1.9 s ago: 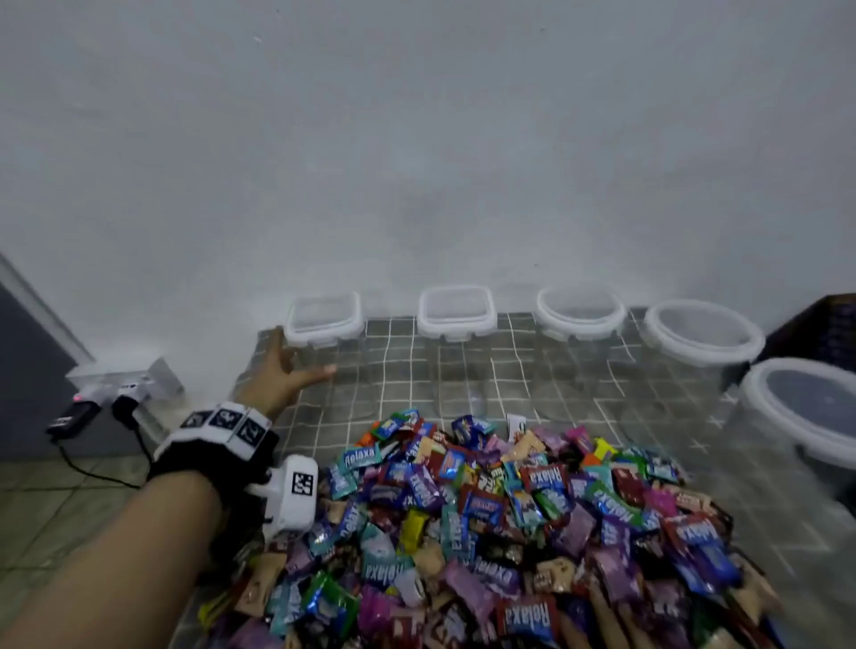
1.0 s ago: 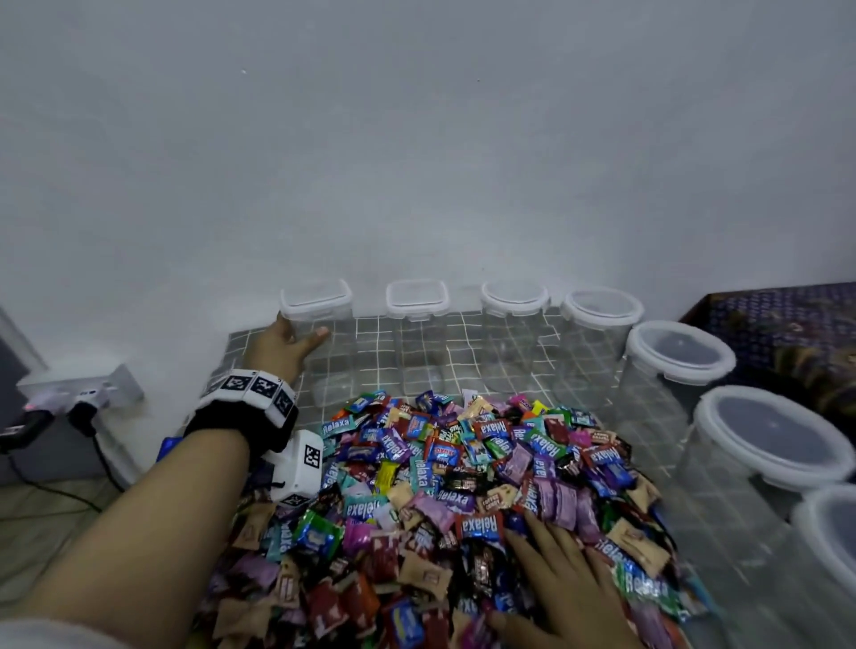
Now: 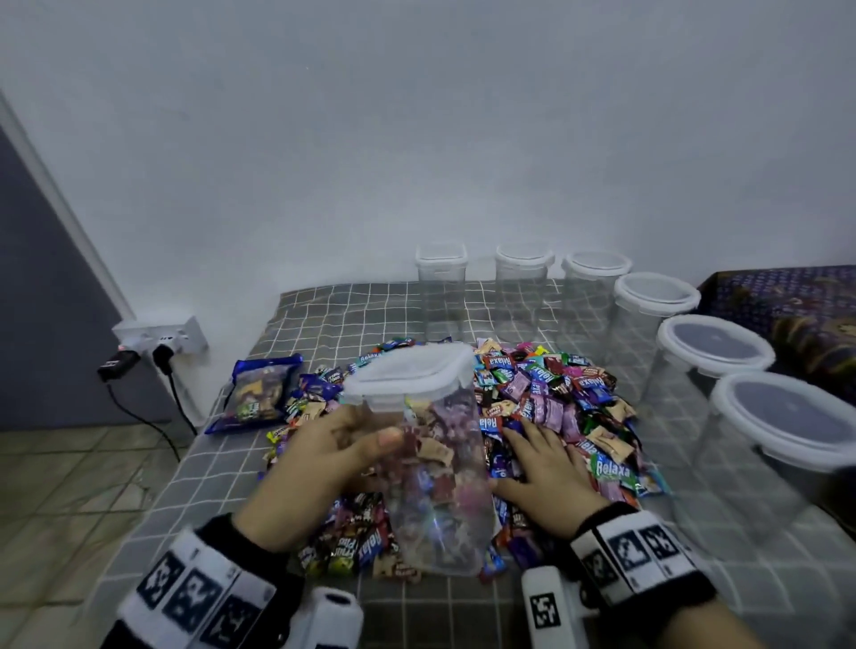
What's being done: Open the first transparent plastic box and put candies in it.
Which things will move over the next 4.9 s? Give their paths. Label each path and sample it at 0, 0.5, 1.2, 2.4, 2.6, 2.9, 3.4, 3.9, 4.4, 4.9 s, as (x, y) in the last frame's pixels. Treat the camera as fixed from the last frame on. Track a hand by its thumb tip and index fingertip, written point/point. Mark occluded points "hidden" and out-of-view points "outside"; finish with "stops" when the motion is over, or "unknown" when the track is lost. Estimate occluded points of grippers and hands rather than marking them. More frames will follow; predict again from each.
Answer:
clear square plastic box: (428, 468) (434, 500) (443, 490) (444, 490) (453, 477) (458, 467) (455, 460) (450, 464) (456, 453) (453, 449)
square translucent snap lid: (409, 371) (425, 421) (441, 427) (444, 427) (457, 415) (462, 404) (455, 400) (446, 409) (420, 368) (204, 508)
left hand: (405, 455)/(406, 410) (429, 477)/(419, 440) (375, 432)/(383, 433) (424, 452)/(422, 495) (429, 422)/(428, 461) (432, 397)/(422, 421) (422, 394)/(427, 396) (457, 430)/(423, 312) (441, 427)/(415, 301) (236, 527)/(184, 472)
right hand: (484, 474)/(499, 418) (489, 458)/(508, 410) (466, 407)/(488, 433) (466, 419)/(464, 377) (466, 415)/(463, 388) (458, 410)/(479, 392) (434, 406)/(463, 388) (481, 418)/(502, 345) (453, 471)/(457, 397) (461, 480)/(466, 395)

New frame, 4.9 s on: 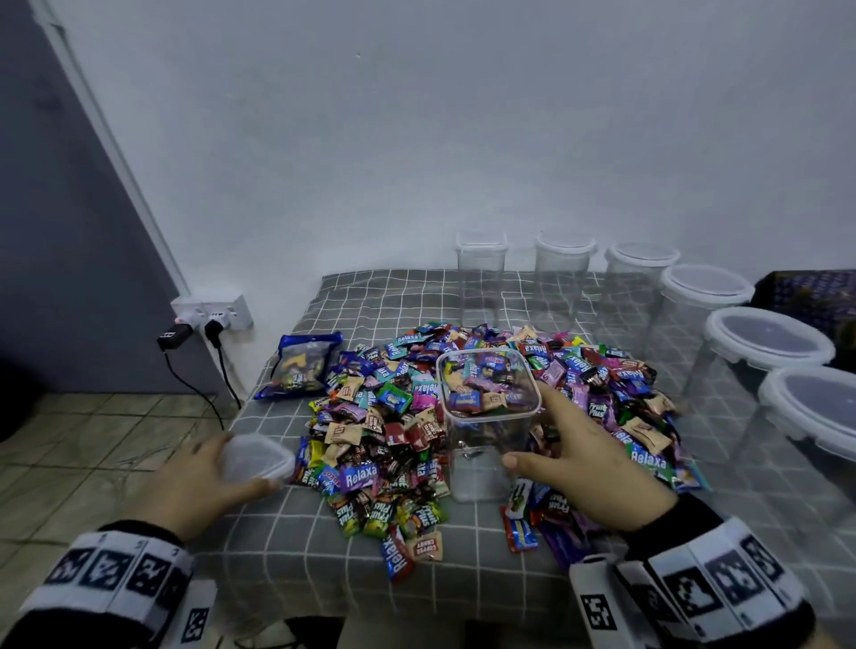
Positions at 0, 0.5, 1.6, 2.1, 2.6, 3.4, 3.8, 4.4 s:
clear square plastic box: (487, 426) (483, 425) (483, 425) (482, 425) (476, 447) stops
square translucent snap lid: (254, 463) (236, 471) stops
pile of colorful wrapped candies: (484, 404) (485, 408) (485, 374) (483, 374) (483, 374) (479, 373) (479, 366) (486, 371)
left hand: (281, 482)/(236, 431) (391, 512)/(401, 490) (425, 457)/(432, 450) (458, 460)/(450, 378) (466, 487)/(465, 403) (416, 407)/(382, 355) (422, 403)/(412, 364) (418, 366)/(405, 370)
right hand: (496, 453)/(503, 373) (547, 499)/(532, 492) (535, 455)/(512, 443) (524, 436)/(503, 364) (483, 463)/(479, 361) (533, 408)/(572, 364) (510, 410)/(522, 356) (528, 369)/(528, 369)

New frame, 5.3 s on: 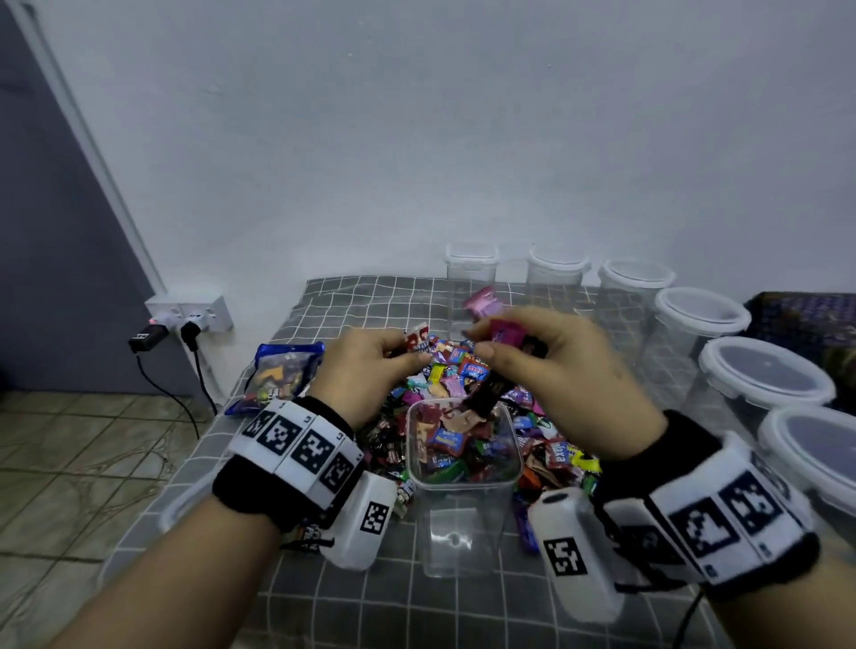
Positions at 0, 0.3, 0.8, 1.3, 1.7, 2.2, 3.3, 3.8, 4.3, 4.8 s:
clear square plastic box: (461, 484) (461, 484) (461, 484) (462, 482) (466, 459) (471, 434) stops
handful of pink and dark candies: (498, 335) (451, 398) (454, 470) (456, 536) (461, 509) (468, 481) (465, 490) hidden hidden hidden
handful of candies with red-white wrapper: (415, 343) (422, 348) (423, 342) (421, 336) (451, 319) (491, 349) (464, 464) stops
handful of dark-wrapped candies: hidden hidden hidden hidden hidden hidden hidden hidden (526, 383) (533, 340)
handful of black, green and blue candies: hidden hidden hidden hidden hidden hidden hidden hidden (395, 381) (410, 344)
left hand: (431, 356)/(428, 354) (443, 362)/(443, 360) (440, 357)/(434, 365) (445, 353)/(435, 362) (469, 337)/(468, 335) (497, 364)/(504, 350) (402, 430)/(402, 352) (407, 419)/(416, 392) (401, 392)/(402, 386) (411, 348)/(412, 344)
right hand: (472, 346)/(464, 335) (439, 432)/(432, 415) (436, 445)/(438, 421) (459, 510)/(483, 354) (451, 484)/(486, 369) (457, 448)/(486, 353) (486, 429)/(489, 348) (495, 412)/(485, 396) (506, 395)/(499, 397) (526, 346)/(515, 334)

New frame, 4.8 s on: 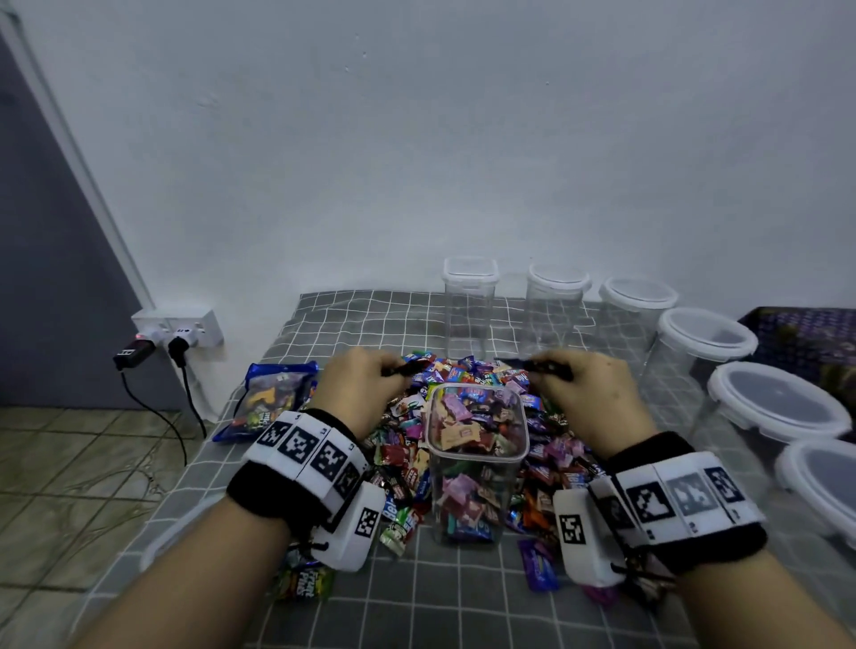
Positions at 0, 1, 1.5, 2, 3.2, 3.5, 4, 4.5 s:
handful of dark-wrapped candies: (538, 367) (464, 502) (473, 512) (473, 524) hidden hidden hidden hidden
handful of black, green and blue candies: (408, 368) (428, 350) (473, 395) (460, 491) stops
handful of assorted candies: hidden hidden hidden hidden hidden hidden (546, 454) (554, 419)
handful of red and pink candies: hidden hidden hidden hidden hidden hidden (370, 432) (366, 411)
left hand: (410, 373)/(411, 368) (433, 359)/(446, 353) (479, 395)/(493, 370) (429, 387)/(448, 356) (356, 506)/(373, 426) (373, 474)/(374, 427) (387, 448)/(385, 415) (388, 425)/(383, 401)
right hand: (530, 372)/(519, 359) (474, 394)/(486, 362) (469, 481)/(484, 400) (469, 489)/(491, 398) (528, 519)/(514, 434) (527, 476)/(514, 444) (549, 457)/(538, 456) (556, 418)/(548, 416)

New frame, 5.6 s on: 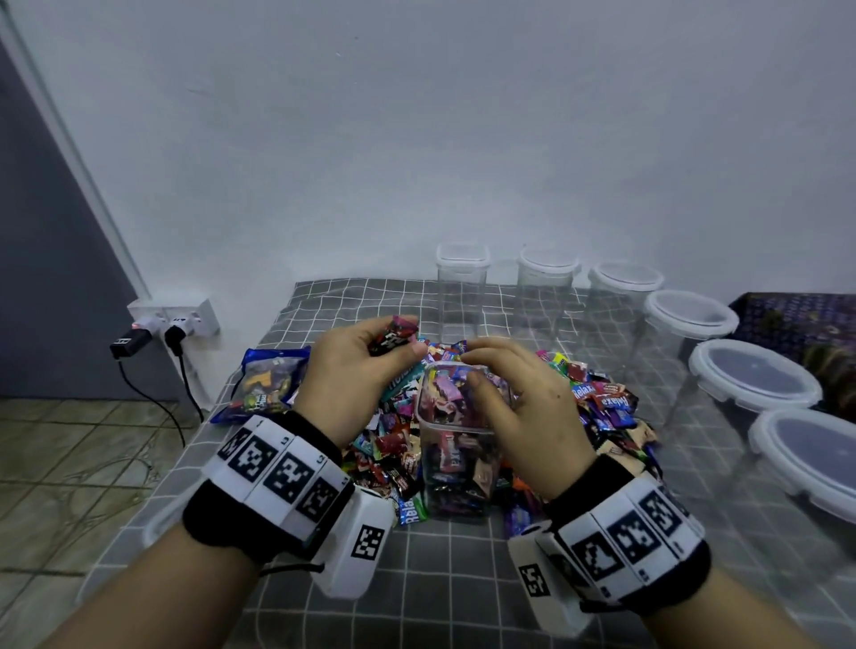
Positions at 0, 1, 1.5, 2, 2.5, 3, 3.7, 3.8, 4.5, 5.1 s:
handful of red and pink candies: (396, 335) (461, 394) (460, 458) hidden hidden hidden hidden hidden hidden hidden
handful of purple and orange candies: hidden hidden hidden hidden hidden (520, 392) (527, 329) (509, 330) (464, 458) (467, 470)
handful of dark purple and green candies: hidden hidden hidden hidden hidden (388, 389) (404, 342) (409, 339) (424, 330) (486, 356)
left hand: (424, 343)/(423, 317) (494, 375)/(499, 341) (403, 348)/(420, 341) (416, 454)/(407, 388) (407, 412)/(403, 407) (395, 374)/(399, 371) (400, 342)/(409, 333) (405, 338)/(412, 330) (421, 328)/(427, 320) (479, 353)/(493, 341)
right hand: (472, 370)/(459, 359) (449, 446)/(472, 371) (501, 452)/(494, 375) (480, 464)/(481, 381) (498, 411)/(490, 408) (501, 383)/(506, 385) (521, 321)/(530, 283) (505, 326)/(504, 286) (476, 394)/(488, 327) (451, 455)/(488, 370)

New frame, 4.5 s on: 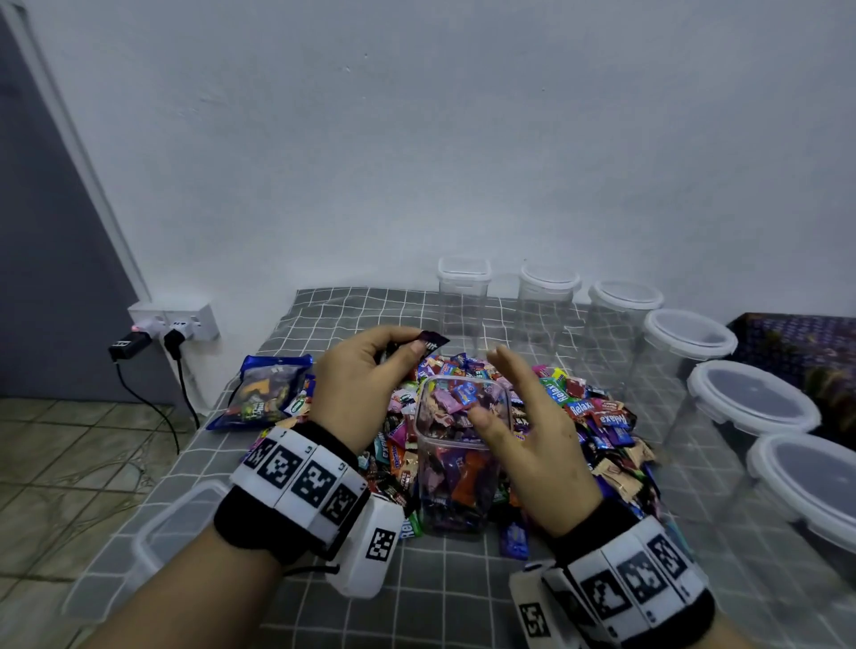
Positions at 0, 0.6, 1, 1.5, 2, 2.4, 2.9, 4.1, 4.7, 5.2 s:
handful of dark purple and green candies: (424, 344) (486, 371) (462, 422) (438, 467) (438, 467) (438, 467) (438, 467) hidden hidden hidden
handful of candies with lilac wrapper: hidden hidden hidden hidden hidden hidden (520, 417) (464, 386) (449, 457) (449, 459)
handful of candies with pink-white wrapper: hidden hidden hidden hidden hidden hidden (390, 405) (408, 358) (445, 352) (465, 378)
left hand: (421, 342)/(427, 334) (479, 369)/(493, 357) (482, 373)/(493, 358) (417, 427)/(417, 359) (414, 461)/(421, 412) (396, 418)/(395, 423) (402, 398)/(399, 390) (417, 371)/(421, 360) (454, 362)/(459, 355) (452, 377)/(472, 353)
right hand: (475, 411)/(489, 342) (448, 471)/(487, 385) (452, 468)/(484, 376) (503, 485)/(505, 384) (487, 470)/(468, 408) (499, 434)/(493, 430) (517, 416)/(500, 401) (465, 391)/(448, 367) (455, 474)/(486, 367) (459, 465)/(487, 370)

